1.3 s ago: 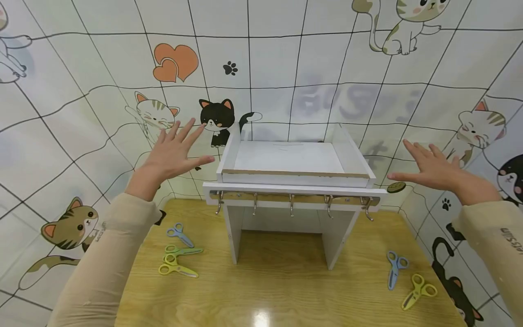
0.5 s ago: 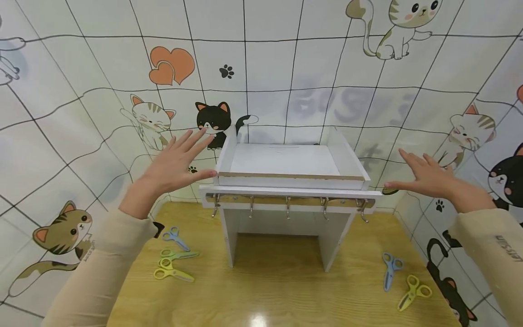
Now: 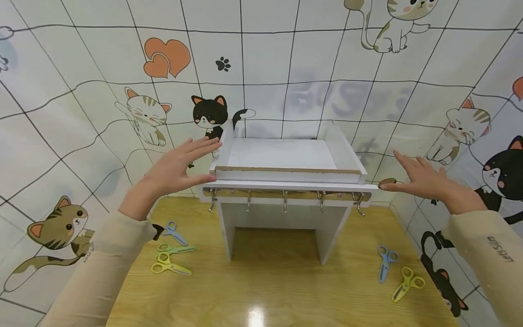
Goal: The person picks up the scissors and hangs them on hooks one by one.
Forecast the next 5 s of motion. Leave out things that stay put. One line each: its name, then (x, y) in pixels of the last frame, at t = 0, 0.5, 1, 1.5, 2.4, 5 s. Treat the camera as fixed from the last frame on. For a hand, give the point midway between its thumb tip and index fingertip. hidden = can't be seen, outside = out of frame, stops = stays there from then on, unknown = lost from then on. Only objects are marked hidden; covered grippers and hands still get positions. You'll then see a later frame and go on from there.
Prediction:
left hand: (222, 162) (222, 174) stops
right hand: (394, 168) (397, 176) (400, 189) (406, 208) (410, 247) unknown

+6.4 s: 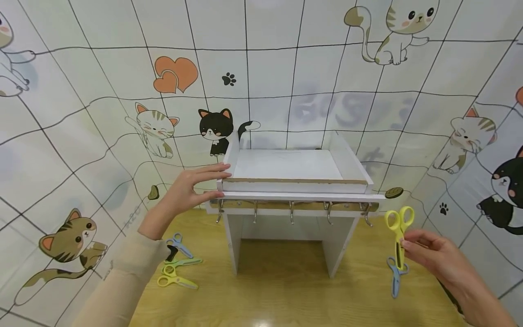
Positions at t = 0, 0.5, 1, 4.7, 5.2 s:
yellow scissors: (400, 233) (378, 241) (363, 239) (357, 233) (357, 233)
blue scissors: (396, 276) (396, 276) (396, 276) hidden (427, 243)
right hand: (406, 244) (388, 249) (371, 245) unknown

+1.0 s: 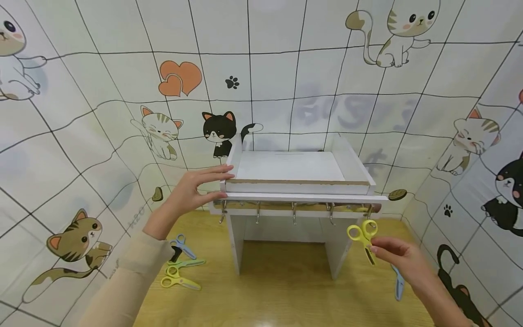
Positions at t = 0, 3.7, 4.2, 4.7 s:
blue scissors: (400, 282) hidden (430, 244) (423, 238)

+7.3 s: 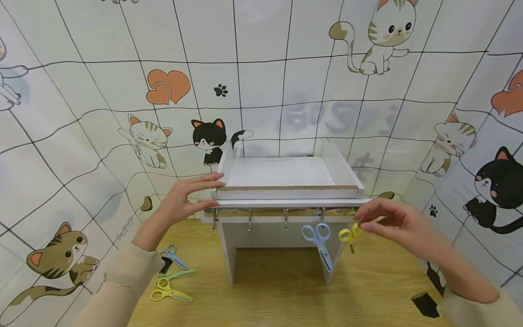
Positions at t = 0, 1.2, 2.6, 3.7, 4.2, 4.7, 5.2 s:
yellow scissors: (168, 292) (168, 292) (168, 292) (169, 293) (170, 300) (174, 277) (180, 256)
left hand: (224, 195) (220, 192) (159, 289) (174, 303) (172, 310) (177, 285) (184, 265)
right hand: (365, 222) (351, 194) stops

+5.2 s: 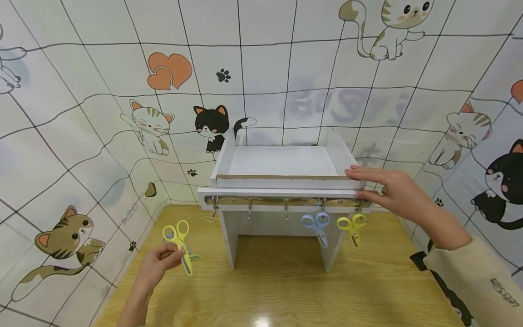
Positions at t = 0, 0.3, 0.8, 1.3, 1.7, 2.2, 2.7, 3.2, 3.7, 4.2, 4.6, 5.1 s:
yellow scissors: (181, 244) (186, 237) (207, 234) (236, 239) (264, 239) (277, 236) (279, 236) (280, 233) (283, 228) stops
left hand: (186, 252) (191, 249) (212, 246) (239, 250) (266, 250) (278, 246) (279, 245) (281, 241) (271, 250) (245, 263) (207, 265) (181, 266)

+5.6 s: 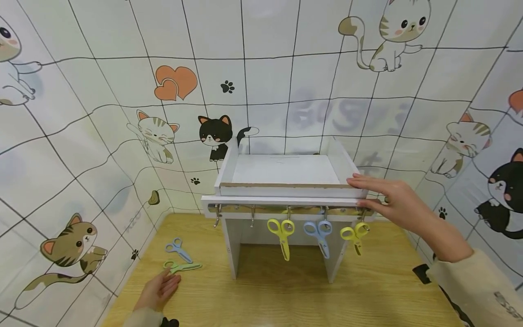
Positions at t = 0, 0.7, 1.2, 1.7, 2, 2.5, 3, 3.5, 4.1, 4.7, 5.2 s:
green scissors: (180, 268) (185, 260) (183, 263) (179, 268) (178, 260) (174, 239) (174, 219) (183, 210) (218, 225) (238, 238) (249, 240)
left hand: (177, 272) (187, 266) (187, 272) (186, 274) (184, 265) (180, 244) (181, 225) (191, 221) (223, 240) (243, 253) (252, 254)

